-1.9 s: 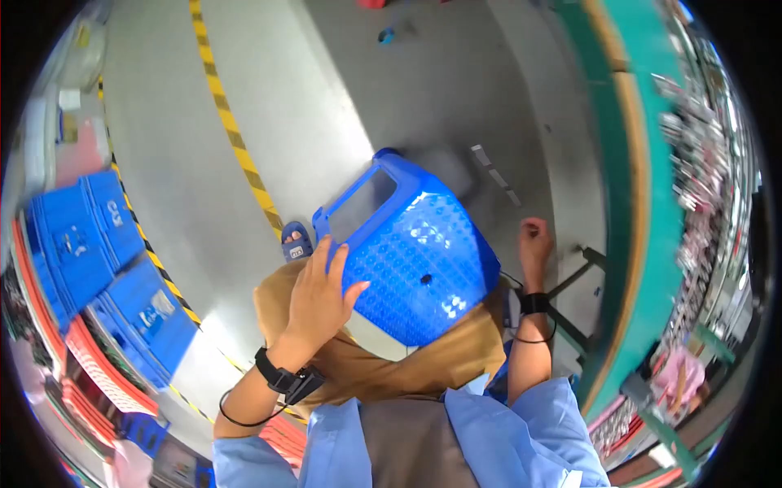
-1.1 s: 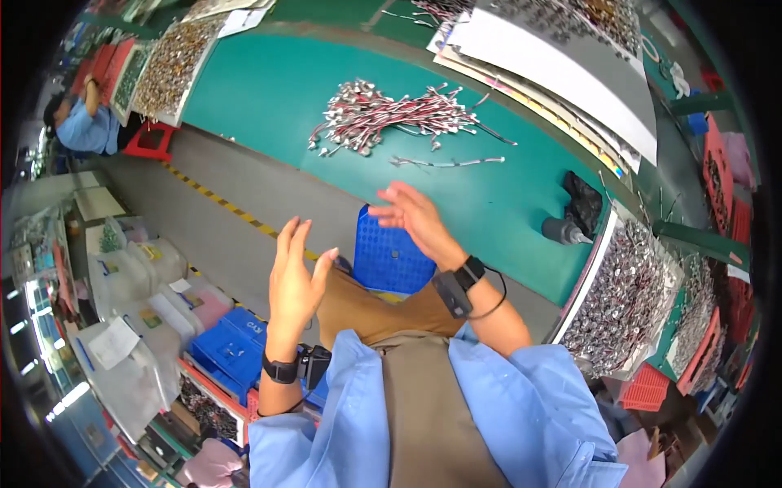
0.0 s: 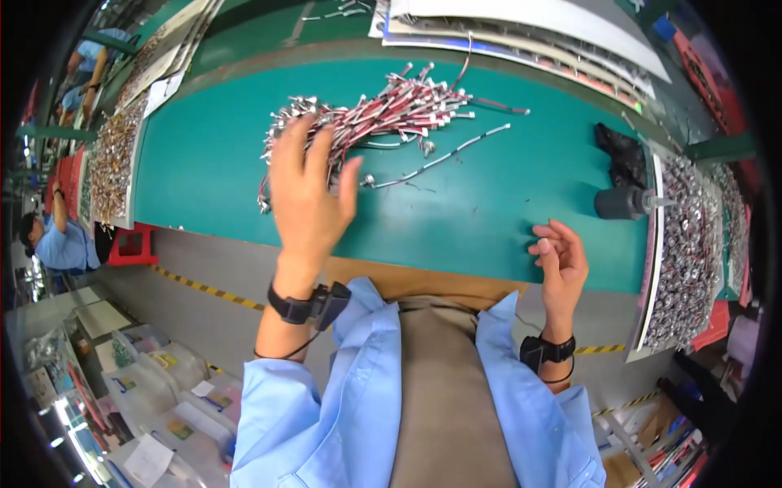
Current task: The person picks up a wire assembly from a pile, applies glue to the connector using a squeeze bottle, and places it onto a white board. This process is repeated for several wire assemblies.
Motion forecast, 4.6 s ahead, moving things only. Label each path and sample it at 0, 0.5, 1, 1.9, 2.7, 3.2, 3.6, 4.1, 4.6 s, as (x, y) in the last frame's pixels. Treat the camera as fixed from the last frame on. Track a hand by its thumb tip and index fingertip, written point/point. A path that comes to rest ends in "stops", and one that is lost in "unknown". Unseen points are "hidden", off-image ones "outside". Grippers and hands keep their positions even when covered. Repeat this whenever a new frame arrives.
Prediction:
pile of red, white and black wire assemblies: (364, 124) (360, 138) (366, 148) (337, 126) stops
dark gray glue squeeze bottle: (623, 204) (623, 204) (623, 204) (623, 204) (623, 204) (623, 204) (624, 173) (634, 212) (677, 258)
left hand: (356, 156)/(331, 121) (352, 193)/(343, 171) (370, 225)/(354, 186) (331, 217)/(322, 185) (331, 206)/(314, 166) (425, 157)/(429, 122) (435, 166)/(436, 139) (590, 171)/(591, 141) (580, 155)/(579, 132)
right hand: (544, 243)/(550, 221) (415, 221)/(408, 182) (400, 223)/(385, 191) (371, 201)/(358, 171) (488, 242)/(491, 208) (636, 208)/(599, 177) (633, 202)/(606, 175) (648, 228)/(628, 199) (695, 274)/(686, 241)

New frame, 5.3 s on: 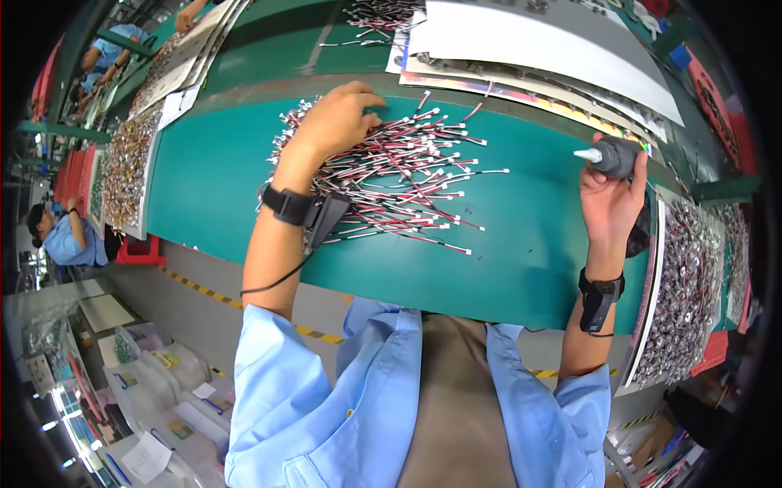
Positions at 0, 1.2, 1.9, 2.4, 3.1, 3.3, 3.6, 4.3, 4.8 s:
pile of red, white and black wire assemblies: (379, 171) (287, 156) (283, 157) (301, 162) (292, 158) stops
dark gray glue squeeze bottle: (616, 157) (579, 169) (588, 171) (592, 168) (592, 171) (594, 166) (607, 175) (616, 149) (608, 162)
red, white and black wire assembly: hidden (374, 211) (374, 211) (374, 211) (374, 211) (403, 173) (394, 187) (413, 81) (465, 102)
left hand: (372, 121)/(375, 104) (318, 152)/(268, 135) (281, 206)/(248, 200) (309, 211)/(274, 199) (346, 235)/(337, 213) (350, 230)/(346, 217) (328, 201)/(321, 196) (426, 106)/(432, 91) (479, 160)/(479, 141)
right hand: (644, 157)/(615, 137) (608, 158)/(577, 150) (616, 162)/(584, 149) (620, 161)/(592, 150) (620, 164)/(590, 152) (622, 163)/(595, 149) (629, 175)/(605, 159) (653, 150)/(622, 121) (634, 173)/(611, 127)

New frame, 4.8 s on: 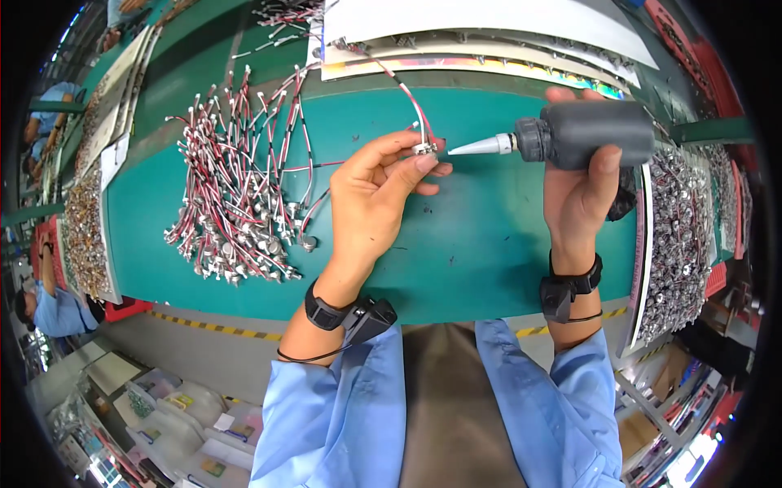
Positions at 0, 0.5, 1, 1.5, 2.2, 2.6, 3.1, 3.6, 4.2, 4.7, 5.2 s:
dark gray glue squeeze bottle: (586, 134) (601, 182) (600, 184) (596, 187) (593, 187) (591, 186) (594, 187) (592, 185) (594, 182) (589, 136) (562, 138)
red, white and black wire assembly: (401, 85) (402, 93) (406, 94) (408, 95) (412, 97) (410, 97) (408, 97) (407, 98) (407, 98) (392, 91) (351, 104)
left hand: (427, 158)/(424, 133) (435, 178)/(431, 154) (440, 181)/(435, 159) (443, 184)/(438, 162) (443, 186)/(439, 163) (443, 184)/(438, 164) (443, 185)/(437, 162) (442, 184)/(435, 161) (441, 183)/(435, 158) (426, 176)/(423, 150) (385, 165)/(395, 142)
right hand: (623, 151)/(584, 90) (616, 220)/(609, 129) (615, 223)/(613, 131) (605, 222)/(609, 134) (593, 221)/(608, 138) (589, 221)/(606, 137) (588, 221)/(605, 138) (588, 223)/(607, 137) (587, 218)/(606, 135) (627, 141)/(601, 105) (594, 133)/(564, 109)

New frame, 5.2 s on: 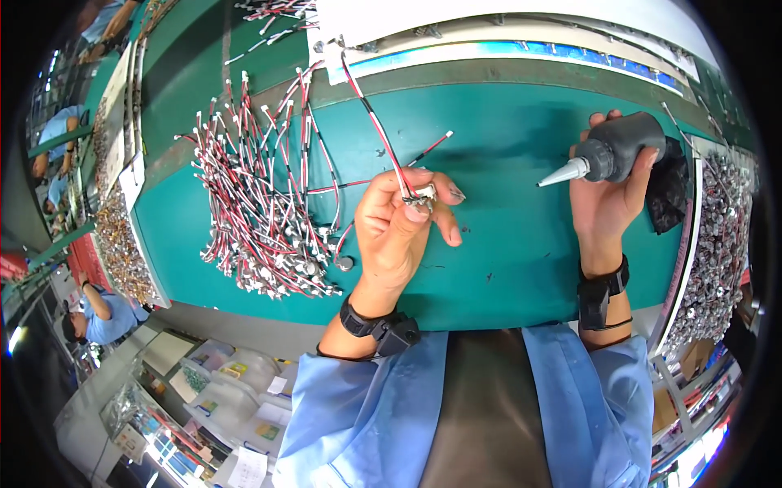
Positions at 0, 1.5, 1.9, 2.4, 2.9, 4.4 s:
dark gray glue squeeze bottle: (617, 148) (639, 245) (663, 210) (692, 180) (688, 182) (659, 165)
red, white and black wire assembly: (369, 112) hidden (438, 125) (243, 125) hidden hidden
red, white and black wire assembly: (409, 165) (409, 165) (409, 165) (409, 165) (409, 165) (379, 188)
right hand: (655, 152)/(621, 111) (658, 300)/(652, 165) (680, 253)/(676, 147) (715, 198)/(692, 146) (708, 191)/(689, 154) (697, 169)/(661, 130)

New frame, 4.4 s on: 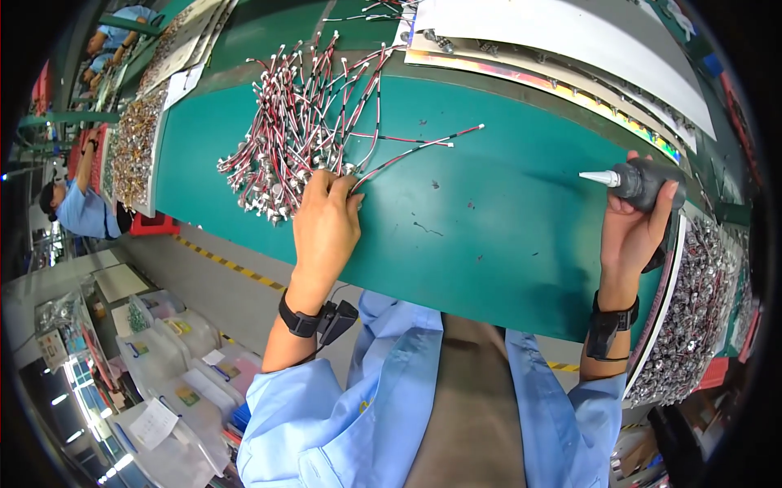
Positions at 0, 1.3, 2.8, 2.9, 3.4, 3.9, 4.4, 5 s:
dark gray glue squeeze bottle: (643, 184) (654, 188) (623, 222) stops
red, white and black wire assembly: (409, 152) (312, 126) (454, 137) stops
left hand: (359, 197)/(352, 184) (313, 146)/(315, 125) (503, 198)/(507, 183) stops
right hand: (674, 187)/(647, 158) (683, 194)/(658, 164) (616, 245)/(640, 183) (615, 245)/(639, 182) (611, 245)/(639, 182) (612, 244)/(638, 184) (614, 244)/(642, 186) (620, 242)/(643, 185)

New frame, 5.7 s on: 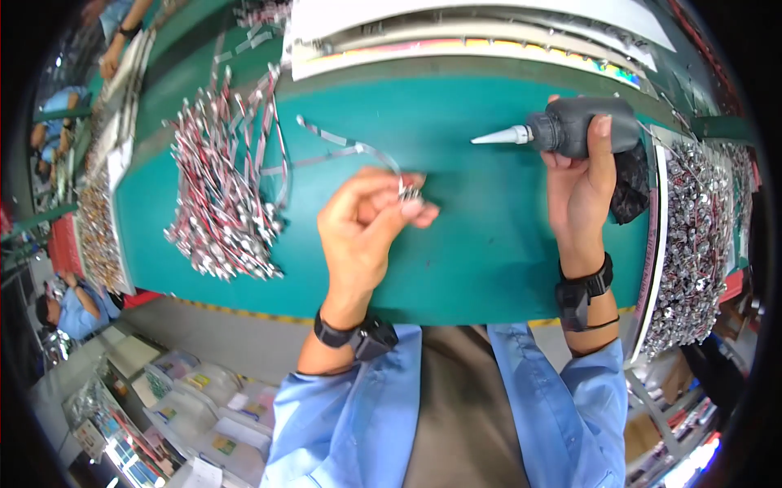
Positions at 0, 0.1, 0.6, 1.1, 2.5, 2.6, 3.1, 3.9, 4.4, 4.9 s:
dark gray glue squeeze bottle: (582, 128) (584, 126) (586, 126) (583, 123) (643, 150) (644, 150) (639, 141) (613, 140) (615, 140) (626, 141)
red, white and black wire assembly: (359, 148) (339, 171) outside outside (498, 48) (499, 46) (488, 19) outside outside hidden
left hand: (406, 203)/(397, 184) (370, 210)/(355, 188) outside outside (517, 124)/(529, 101) (518, 123)/(530, 100) (507, 98)/(518, 65) outside outside unknown
right hand: (607, 128)/(577, 102) (610, 119)/(578, 103) (607, 120)/(582, 112) (606, 116)/(583, 110) (675, 168)/(635, 115) (675, 166)/(635, 114) (665, 147)/(637, 115) (635, 142)/(604, 122) (637, 141)/(608, 125) (651, 145)/(624, 119)

